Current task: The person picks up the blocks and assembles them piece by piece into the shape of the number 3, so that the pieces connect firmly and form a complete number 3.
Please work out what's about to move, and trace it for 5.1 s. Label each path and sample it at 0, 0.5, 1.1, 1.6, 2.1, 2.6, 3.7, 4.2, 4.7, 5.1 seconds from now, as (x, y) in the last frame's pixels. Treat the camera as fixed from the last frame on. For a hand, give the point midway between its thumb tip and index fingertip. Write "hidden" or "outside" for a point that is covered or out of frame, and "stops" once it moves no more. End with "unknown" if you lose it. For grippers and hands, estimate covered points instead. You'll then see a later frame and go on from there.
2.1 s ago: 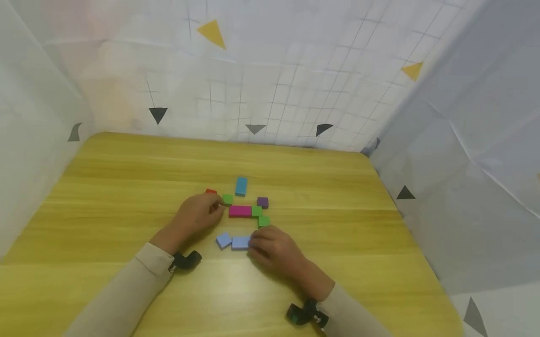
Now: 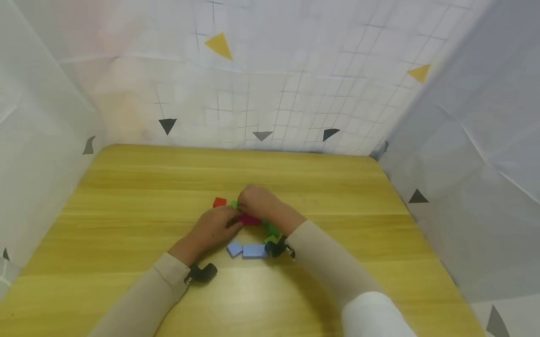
small green square block: (235, 204) (234, 202) (240, 202) (249, 197) (258, 194) (263, 195) (267, 198) stops
right hand: (248, 209) (244, 205) (247, 206) (254, 198) (266, 195) (268, 196) (273, 198) (274, 200) (274, 201) (276, 184)

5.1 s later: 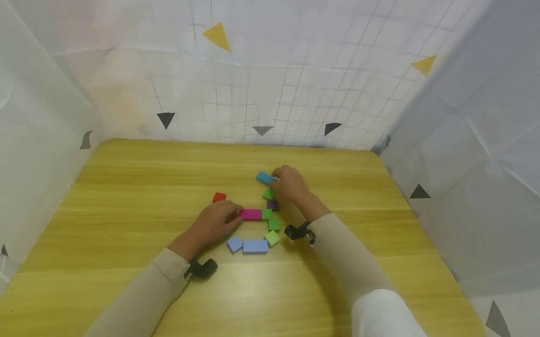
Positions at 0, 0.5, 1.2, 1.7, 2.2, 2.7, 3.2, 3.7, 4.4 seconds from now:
bright blue rectangular block: (266, 178) (263, 178) (255, 181) (252, 184) (252, 186) stops
right hand: (277, 180) (274, 181) (267, 182) (265, 183) (266, 186) stops

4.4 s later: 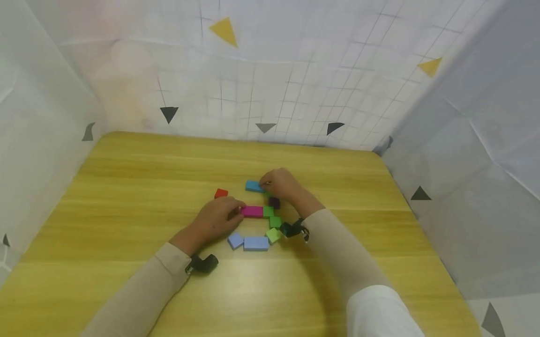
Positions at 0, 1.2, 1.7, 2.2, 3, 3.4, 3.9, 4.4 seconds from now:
small red square block: (221, 194) (221, 194) (221, 194) (221, 194) (222, 192) (227, 190) (232, 188) (233, 186)
right hand: (266, 185) (251, 185) (238, 185) (227, 190) (228, 193) (233, 191) (237, 188) (238, 188)

